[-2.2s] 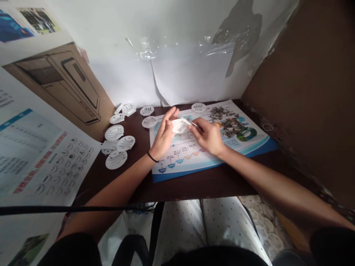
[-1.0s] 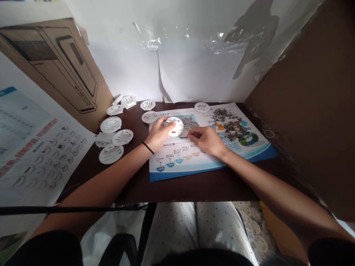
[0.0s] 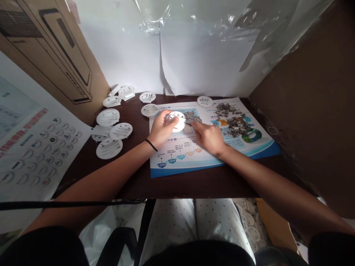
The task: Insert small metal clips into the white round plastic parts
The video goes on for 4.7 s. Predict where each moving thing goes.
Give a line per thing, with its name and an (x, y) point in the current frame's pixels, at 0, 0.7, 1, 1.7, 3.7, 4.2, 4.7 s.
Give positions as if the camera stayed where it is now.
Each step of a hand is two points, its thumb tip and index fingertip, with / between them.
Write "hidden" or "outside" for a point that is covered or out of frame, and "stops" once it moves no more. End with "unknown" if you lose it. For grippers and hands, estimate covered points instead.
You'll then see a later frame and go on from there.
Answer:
white round plastic part: (176, 121) (176, 119) (179, 120) (168, 111) (171, 118) (170, 118) (172, 115)
metal tweezers: (190, 125) (188, 124) (188, 124) hidden (188, 137) stops
left hand: (180, 117)/(176, 114) (179, 121)/(177, 115) (182, 123)/(181, 116) (170, 114)/(172, 107) (163, 111)/(169, 112) (164, 114)/(169, 107) (173, 125)/(174, 103)

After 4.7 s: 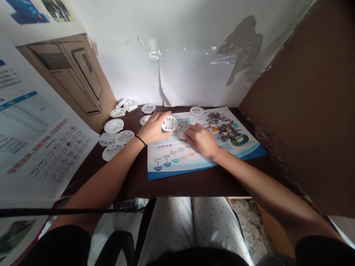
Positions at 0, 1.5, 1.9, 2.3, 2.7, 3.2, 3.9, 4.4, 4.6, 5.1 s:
white round plastic part: (170, 123) (181, 123) (181, 124) (180, 123) (211, 114) (192, 114) (192, 118) (256, 144) stops
left hand: (171, 132)/(171, 113) (179, 131)/(186, 117) (179, 126)/(184, 122) (177, 122)/(180, 123) (209, 118)/(206, 117) (195, 116)/(186, 112) (190, 125)/(189, 115) (161, 100)/(163, 104) (142, 96)/(144, 97) (157, 125)/(154, 114)
right hand: (185, 134)/(185, 138) (186, 127)/(187, 131) (188, 125)/(188, 130) (188, 123)/(185, 134) (170, 160)/(179, 164) (197, 115)/(198, 127) (197, 115)/(202, 129) (259, 140)/(266, 152) (265, 140)/(267, 146) (208, 118)/(209, 123)

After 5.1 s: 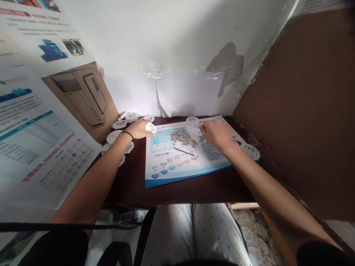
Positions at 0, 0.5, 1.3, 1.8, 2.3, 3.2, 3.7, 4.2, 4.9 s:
white round plastic part: (150, 129) (184, 130) (171, 131) (172, 135) (173, 136) (176, 138) (179, 141) (181, 142) (182, 142)
left hand: (156, 135)/(153, 125) (187, 137)/(180, 119) (162, 118)/(178, 125) (165, 120)/(181, 130) (166, 121)/(181, 131) (169, 122)/(184, 133) (175, 130)/(186, 138) (175, 128)/(190, 140) (177, 128)/(190, 139)
right hand: (202, 127)/(204, 131) (185, 135)/(189, 137) (189, 141)/(187, 144) (189, 135)/(189, 137) (187, 137)/(191, 135) (187, 131)/(191, 136) (187, 132)/(189, 136) stops

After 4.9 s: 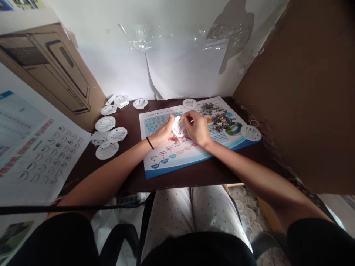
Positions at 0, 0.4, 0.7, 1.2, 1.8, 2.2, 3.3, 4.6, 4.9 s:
left hand: (172, 111)/(187, 123) (172, 112)/(189, 123) (172, 112)/(189, 123) (171, 111)/(187, 121) (173, 110)/(186, 123) (172, 111)/(187, 121) (172, 111)/(181, 121) (173, 112)/(185, 117) (175, 114)/(187, 111)

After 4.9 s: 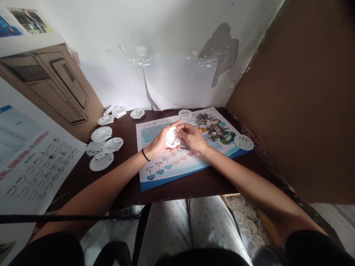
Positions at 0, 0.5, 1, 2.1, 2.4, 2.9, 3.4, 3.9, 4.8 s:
left hand: (171, 125)/(183, 122) (173, 127)/(184, 124) (165, 122)/(176, 124) (169, 131)/(175, 131) (170, 130)/(175, 131) (169, 132)/(175, 132) (175, 131)/(178, 128) (175, 134)/(176, 134) (173, 136)/(174, 137)

